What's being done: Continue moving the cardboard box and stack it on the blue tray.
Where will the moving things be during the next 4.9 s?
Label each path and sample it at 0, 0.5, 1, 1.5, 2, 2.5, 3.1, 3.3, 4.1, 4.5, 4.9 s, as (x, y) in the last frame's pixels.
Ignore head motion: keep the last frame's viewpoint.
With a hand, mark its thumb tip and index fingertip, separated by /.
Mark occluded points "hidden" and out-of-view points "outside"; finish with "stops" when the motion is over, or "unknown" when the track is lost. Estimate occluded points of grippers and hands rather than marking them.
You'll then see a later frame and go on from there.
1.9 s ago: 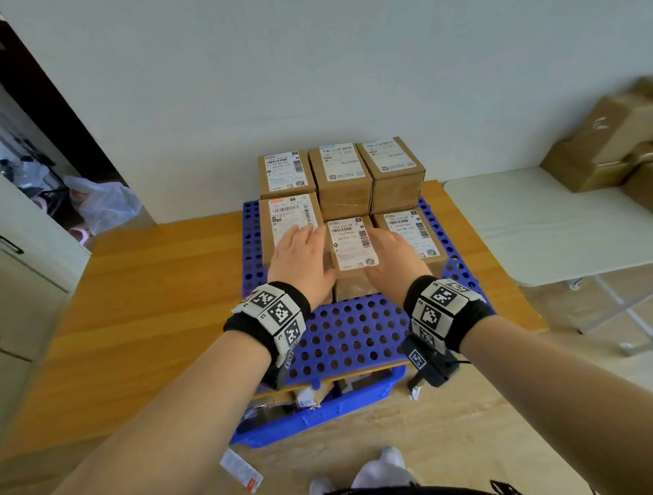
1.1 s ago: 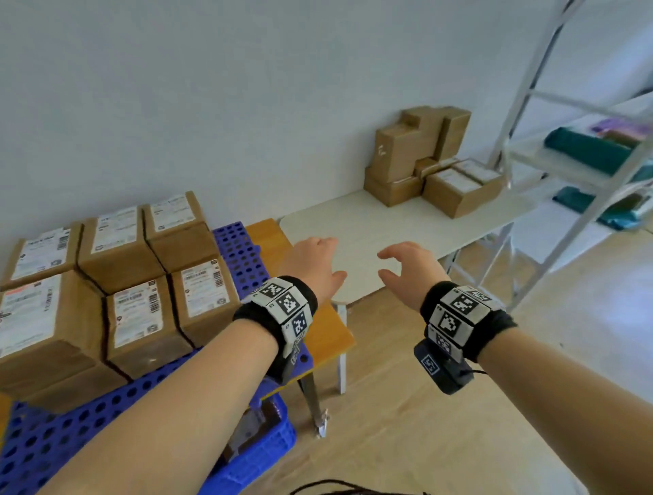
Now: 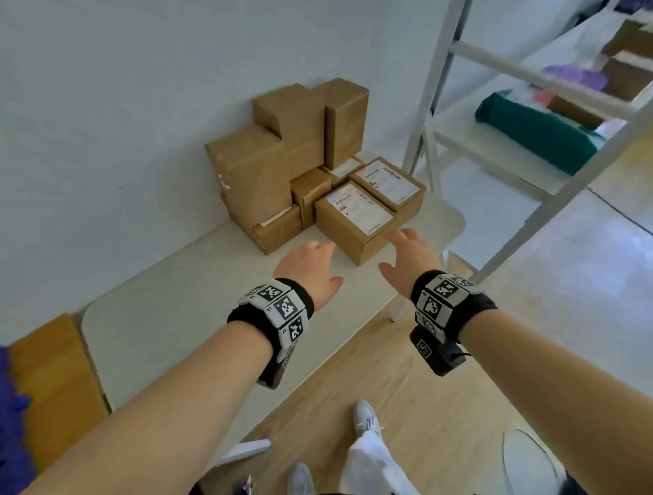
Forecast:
cardboard box with blue-marked label: (355, 219) (344, 224) (319, 249) (166, 352) outside outside outside outside outside outside outside
left hand: (341, 273)/(329, 245) (361, 253)/(335, 219) (315, 283)/(302, 245) (107, 462)/(84, 390) outside outside outside outside outside outside unknown
right hand: (383, 261)/(386, 232) (375, 246)/(377, 214) (336, 275)/(336, 233) (156, 448)/(151, 371) outside outside outside outside outside outside outside

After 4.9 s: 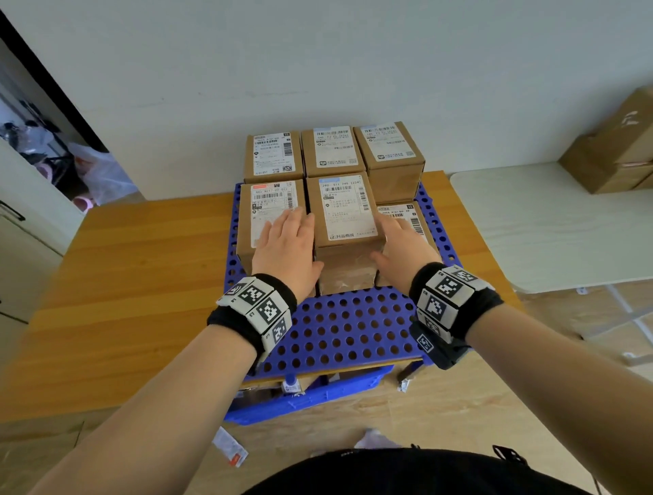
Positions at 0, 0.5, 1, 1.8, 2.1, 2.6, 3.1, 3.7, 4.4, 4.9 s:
cardboard box with red-marked label: (629, 128) (629, 128) (629, 128) (629, 128) (628, 130) (629, 134) (601, 151) (481, 210) (408, 225) (404, 214)
left hand: (323, 254)/(309, 204) (446, 261)/(453, 220) outside outside outside/(647, 93) outside/(643, 91) (633, 168)/(634, 127) (513, 243)/(505, 211) (399, 246)/(391, 214) (379, 252)/(372, 211)
right hand: (371, 250)/(374, 209) (481, 262)/(488, 236) outside outside outside outside outside (549, 239)/(553, 209) (448, 250)/(455, 223) (445, 235)/(446, 207)

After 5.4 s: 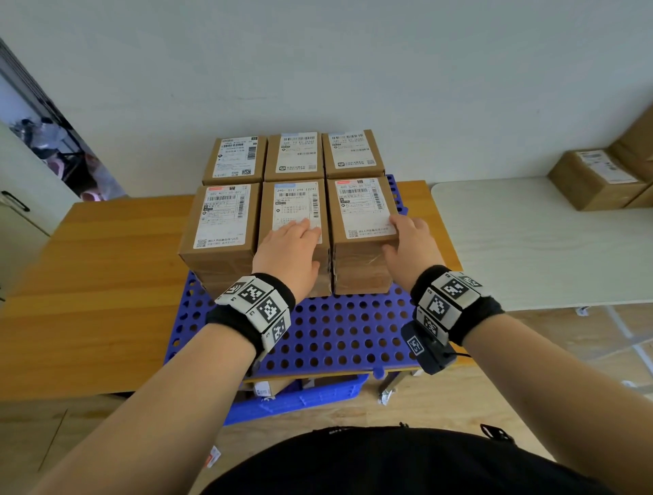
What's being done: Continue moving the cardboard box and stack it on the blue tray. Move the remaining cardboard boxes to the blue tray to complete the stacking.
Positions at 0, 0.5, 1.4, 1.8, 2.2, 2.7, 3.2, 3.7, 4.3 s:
cardboard box with red-marked label: (362, 219) (363, 219) (366, 233) stops
cardboard box with red-marked label: outside outside outside outside outside outside outside outside (649, 204)
left hand: (319, 255)/(318, 220) (319, 256)/(318, 220) (418, 262)/(416, 231) (620, 266)/(611, 235) outside outside outside outside outside
right hand: (387, 241)/(393, 213) (380, 241)/(392, 213) (463, 259)/(477, 226) outside outside outside outside outside outside

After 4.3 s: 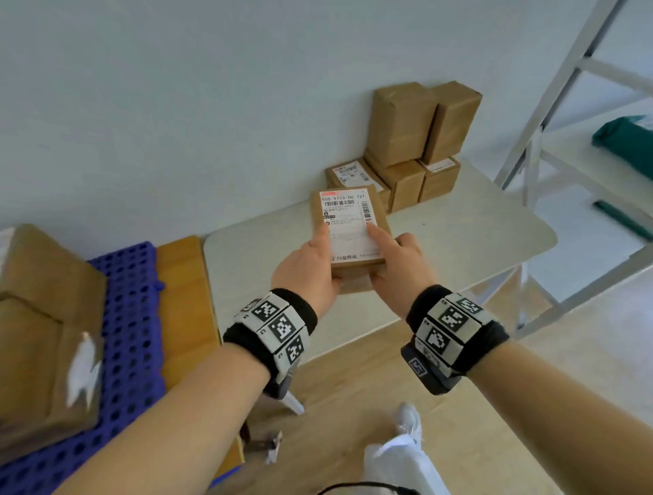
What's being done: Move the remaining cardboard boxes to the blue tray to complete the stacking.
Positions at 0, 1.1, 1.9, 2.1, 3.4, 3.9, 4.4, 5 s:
cardboard box with red-marked label: (350, 233) outside outside outside outside outside outside outside
left hand: (340, 273)/(326, 219) outside outside outside outside outside outside outside
right hand: (375, 265)/(370, 217) outside outside outside outside outside outside outside

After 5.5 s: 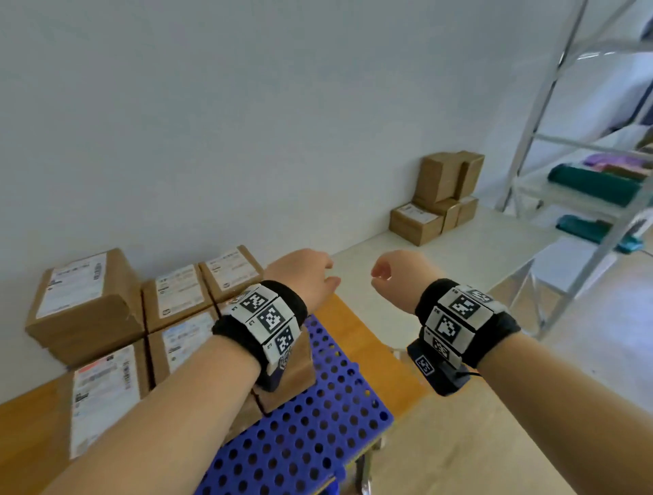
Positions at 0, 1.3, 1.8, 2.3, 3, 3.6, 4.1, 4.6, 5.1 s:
small cardboard box with white label: (415, 223) (415, 223) (418, 227) (416, 233) (317, 227) (207, 253) (184, 265) (163, 270) (159, 270)
left hand: (340, 273)/(332, 261) (432, 214)/(421, 215) (431, 232)/(412, 217) (427, 245)/(410, 226) (322, 250)/(303, 223) (204, 274)/(184, 255) (146, 300)/(129, 267) (114, 315)/(105, 269) (114, 314)/(103, 271)
right hand: (374, 276)/(371, 274) (447, 221)/(440, 209) (438, 232)/(425, 226) (439, 233)/(428, 224) (348, 237)/(334, 220) (232, 254)/(221, 253) (214, 265)/(196, 244) (177, 274)/(176, 261) (180, 271)/(175, 260)

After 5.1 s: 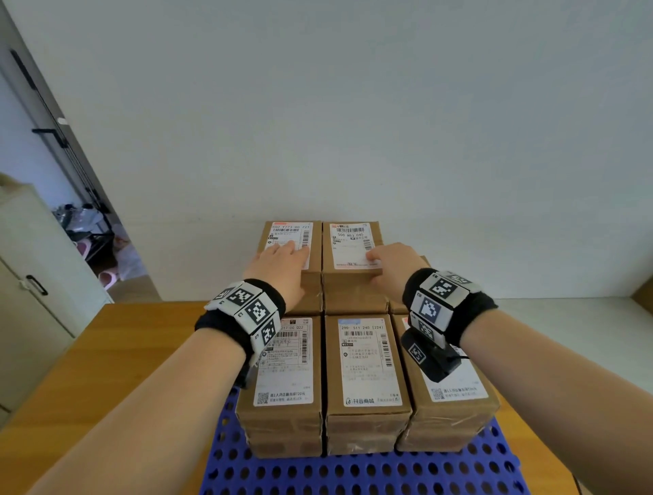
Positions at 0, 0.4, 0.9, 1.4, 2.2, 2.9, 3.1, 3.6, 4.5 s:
small cardboard box with white label: (353, 259) (355, 259) (356, 259) (356, 246) hidden hidden hidden hidden hidden
left hand: (304, 285)/(307, 240) (316, 288)/(307, 239) (335, 288)/(326, 239) (419, 288)/(414, 274) outside outside outside outside outside
right hand: (374, 270)/(369, 255) (380, 277)/(366, 255) (385, 277)/(372, 248) (454, 295)/(458, 274) outside outside outside outside outside

